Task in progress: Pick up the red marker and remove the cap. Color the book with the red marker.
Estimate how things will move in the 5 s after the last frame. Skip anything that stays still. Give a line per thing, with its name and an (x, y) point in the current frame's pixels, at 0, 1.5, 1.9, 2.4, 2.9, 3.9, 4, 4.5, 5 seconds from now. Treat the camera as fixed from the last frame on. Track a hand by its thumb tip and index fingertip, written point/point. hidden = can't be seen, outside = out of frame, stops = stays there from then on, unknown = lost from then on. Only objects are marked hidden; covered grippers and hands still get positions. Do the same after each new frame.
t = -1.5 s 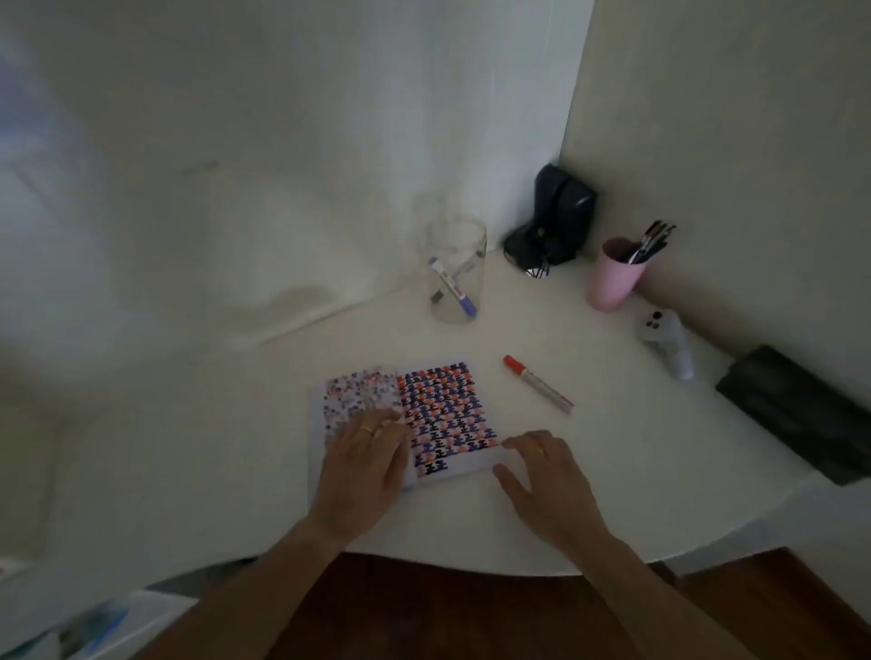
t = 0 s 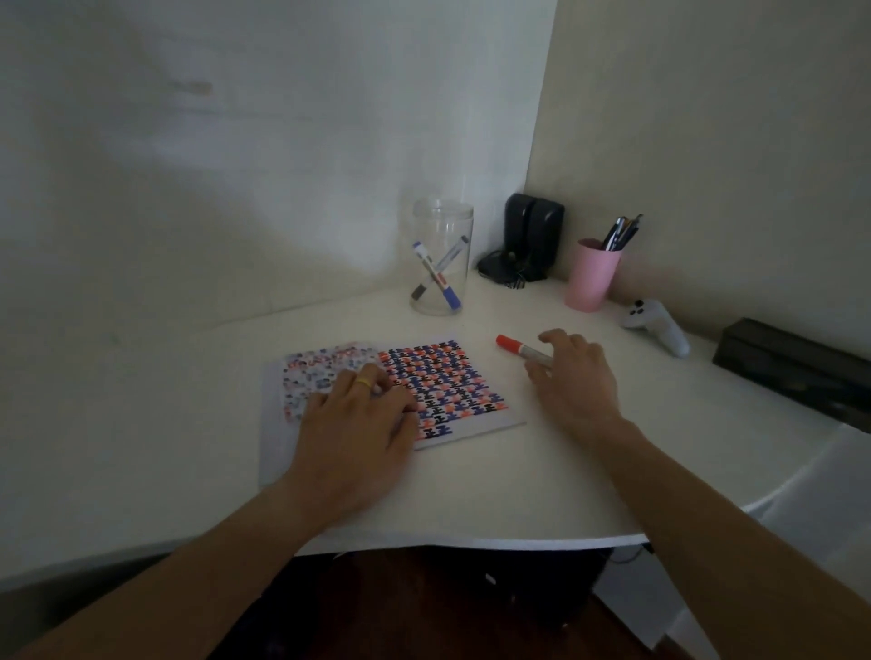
red marker: (535, 355) (469, 328) (476, 328) (511, 320) (502, 374) (506, 390) stops
red marker cap: (508, 343) (425, 348) (437, 344) (425, 363) (412, 382) stops
left hand: (412, 413)/(411, 409) (444, 351)/(428, 366) (446, 347)/(422, 363) (422, 342)/(404, 374) (435, 400)/(417, 391) stops
right hand: (535, 357)/(545, 334) (448, 328)/(437, 348) (458, 324)/(443, 345) (496, 312)/(480, 330) (472, 393)/(470, 394) (480, 409)/(475, 410) (480, 409)/(477, 409) (476, 410)/(471, 409) (478, 403)/(476, 406)

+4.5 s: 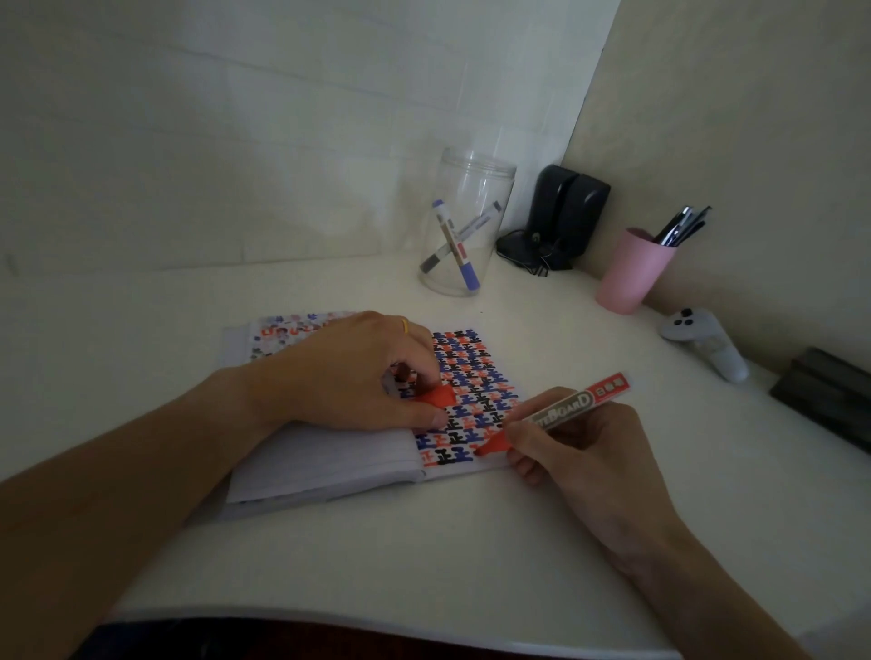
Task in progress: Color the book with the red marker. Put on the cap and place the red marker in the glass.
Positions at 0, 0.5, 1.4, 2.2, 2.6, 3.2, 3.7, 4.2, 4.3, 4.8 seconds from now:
red marker: (555, 414) (563, 409) (518, 308) (480, 303) (478, 303) (464, 343) (510, 112) (467, 201) (467, 202) (457, 222)
red marker cap: (435, 396) (435, 397) (416, 313) (423, 320) (429, 318) (454, 383) (477, 141) hidden hidden hidden
left hand: (459, 418)/(430, 402) (456, 420)/(430, 403) (426, 324)/(427, 284) (441, 324)/(433, 307) (441, 320)/(422, 336) (425, 286)/(401, 310) (375, 282)/(363, 290) (381, 285)/(366, 290) (382, 286)/(368, 291) (417, 317)/(403, 311)
right hand: (511, 433)/(506, 432) (515, 424)/(513, 429) (494, 310)/(517, 294) (485, 293)/(508, 258) (494, 290)/(510, 254) (477, 312)/(479, 289) (530, 89)/(548, 63) (497, 158)/(504, 157) (500, 156)/(510, 147) (497, 262)/(505, 256)

